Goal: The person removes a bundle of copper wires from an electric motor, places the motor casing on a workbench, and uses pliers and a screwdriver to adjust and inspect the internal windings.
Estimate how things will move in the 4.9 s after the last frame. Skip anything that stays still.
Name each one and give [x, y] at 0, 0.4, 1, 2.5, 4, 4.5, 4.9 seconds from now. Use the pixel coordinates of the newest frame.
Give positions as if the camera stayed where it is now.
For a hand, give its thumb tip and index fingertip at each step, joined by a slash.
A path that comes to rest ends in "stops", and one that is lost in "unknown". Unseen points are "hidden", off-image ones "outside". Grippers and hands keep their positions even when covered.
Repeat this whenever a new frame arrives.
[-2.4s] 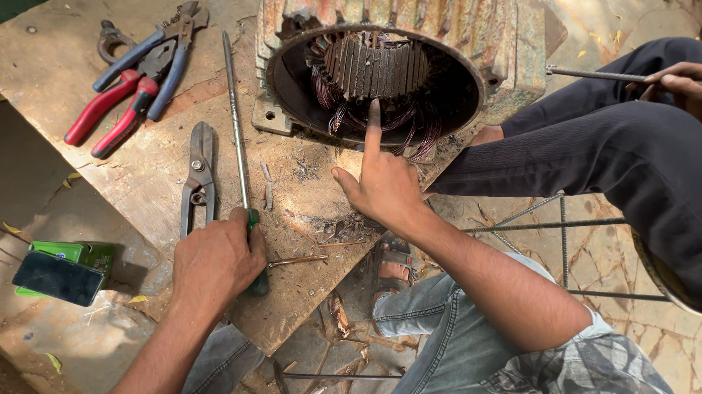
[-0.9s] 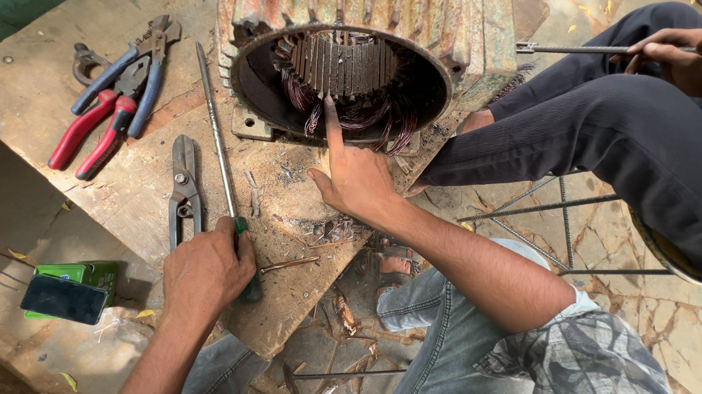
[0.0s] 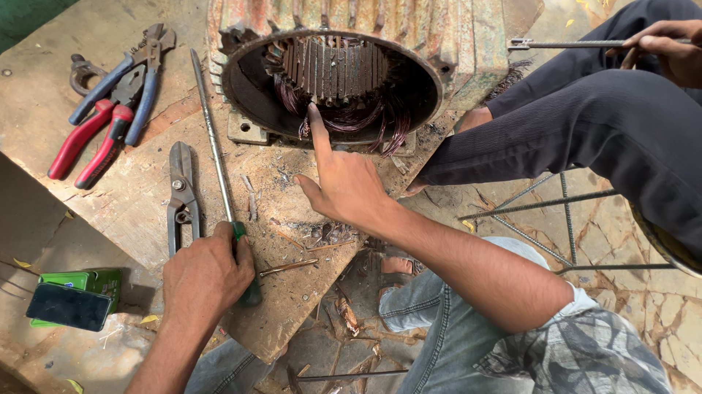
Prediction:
right hand: [301, 181]/[325, 105] [304, 172]/[336, 98] [306, 178]/[342, 104] [319, 173]/[369, 102] [317, 161]/[384, 98] [295, 216]/[314, 151] [325, 203]/[340, 189]

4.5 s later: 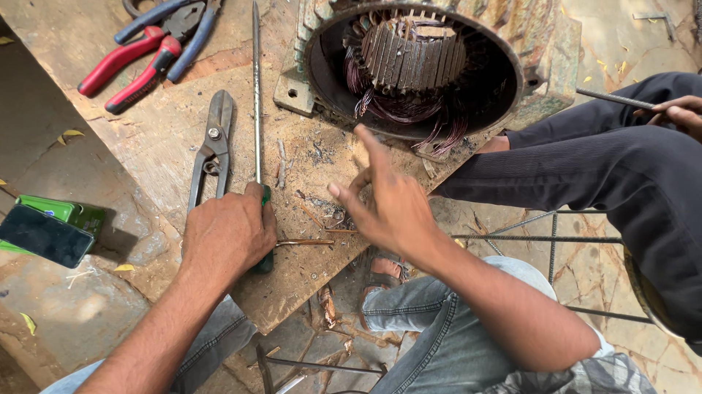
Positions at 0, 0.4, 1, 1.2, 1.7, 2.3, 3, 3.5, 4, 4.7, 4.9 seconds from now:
right hand: [339, 188]/[371, 127] [370, 182]/[383, 173] [410, 156]/[421, 119] [411, 169]/[430, 142] [396, 154]/[414, 113] [392, 151]/[423, 109] [388, 160]/[426, 105] [384, 160]/[420, 105] [377, 160]/[414, 105] [358, 166]/[404, 100] [354, 168]/[398, 102]

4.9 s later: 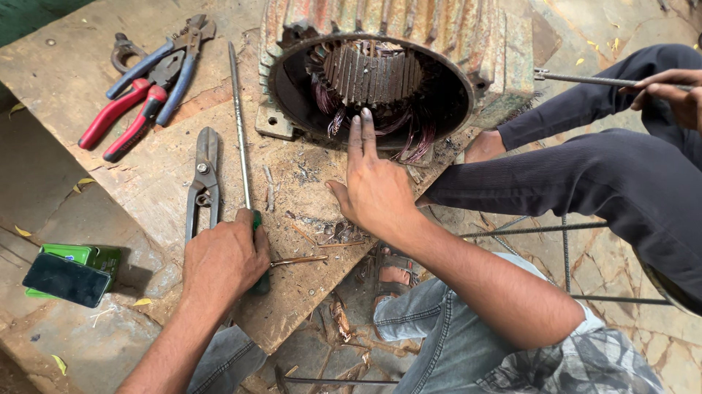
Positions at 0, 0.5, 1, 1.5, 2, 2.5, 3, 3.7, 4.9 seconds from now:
right hand: [334, 186]/[367, 121] [329, 184]/[361, 114] [330, 180]/[358, 116] [332, 180]/[354, 110] [320, 180]/[339, 106] [302, 285]/[295, 258] [326, 374]/[319, 353] [350, 338]/[342, 329] [326, 253]/[335, 247]

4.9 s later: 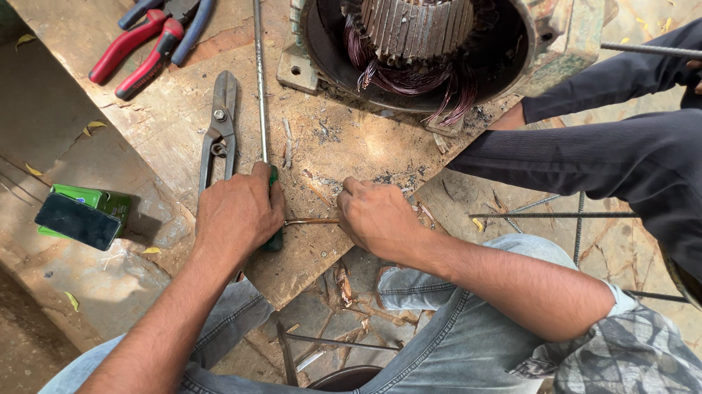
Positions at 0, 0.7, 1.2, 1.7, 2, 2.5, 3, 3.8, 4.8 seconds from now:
right hand: [343, 214]/[352, 209] [358, 299]/[345, 288] [358, 305]/[344, 293] stops

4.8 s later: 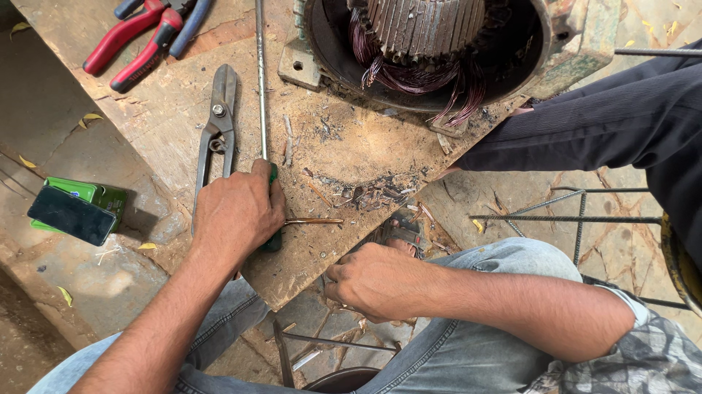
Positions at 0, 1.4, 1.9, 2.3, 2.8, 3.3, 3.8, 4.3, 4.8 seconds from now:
thin wooden stick: [324, 285] hidden [351, 56] [350, 39] [350, 57] [361, 41] [359, 46] [368, 49] [370, 54]
right hand: [363, 306]/[347, 292] [346, 275]/[343, 266] [345, 96]/[346, 81] [348, 92]/[345, 68] [343, 101]/[341, 82] [353, 88]/[356, 68] [351, 91]/[354, 73] [358, 88]/[363, 76] [360, 87]/[365, 78]

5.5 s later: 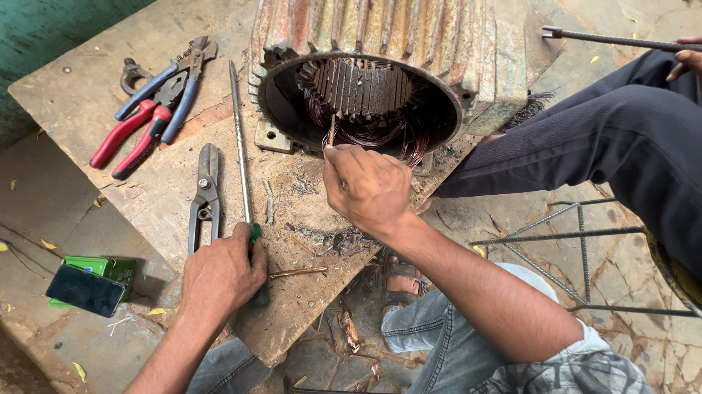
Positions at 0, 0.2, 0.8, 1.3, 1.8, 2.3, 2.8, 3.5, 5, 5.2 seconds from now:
thin wooden stick: [332, 130] [337, 129] [343, 125] [348, 128] [352, 130] [358, 133] [364, 133] [357, 141] [341, 127] [345, 131]
right hand: [329, 157]/[332, 152] [332, 153]/[336, 150] [336, 150]/[339, 148] [341, 151]/[345, 150] [347, 156]/[350, 152] [354, 159]/[355, 155] [360, 161]/[361, 155] [354, 164]/[355, 164] [338, 157]/[340, 145] [339, 160]/[343, 152]

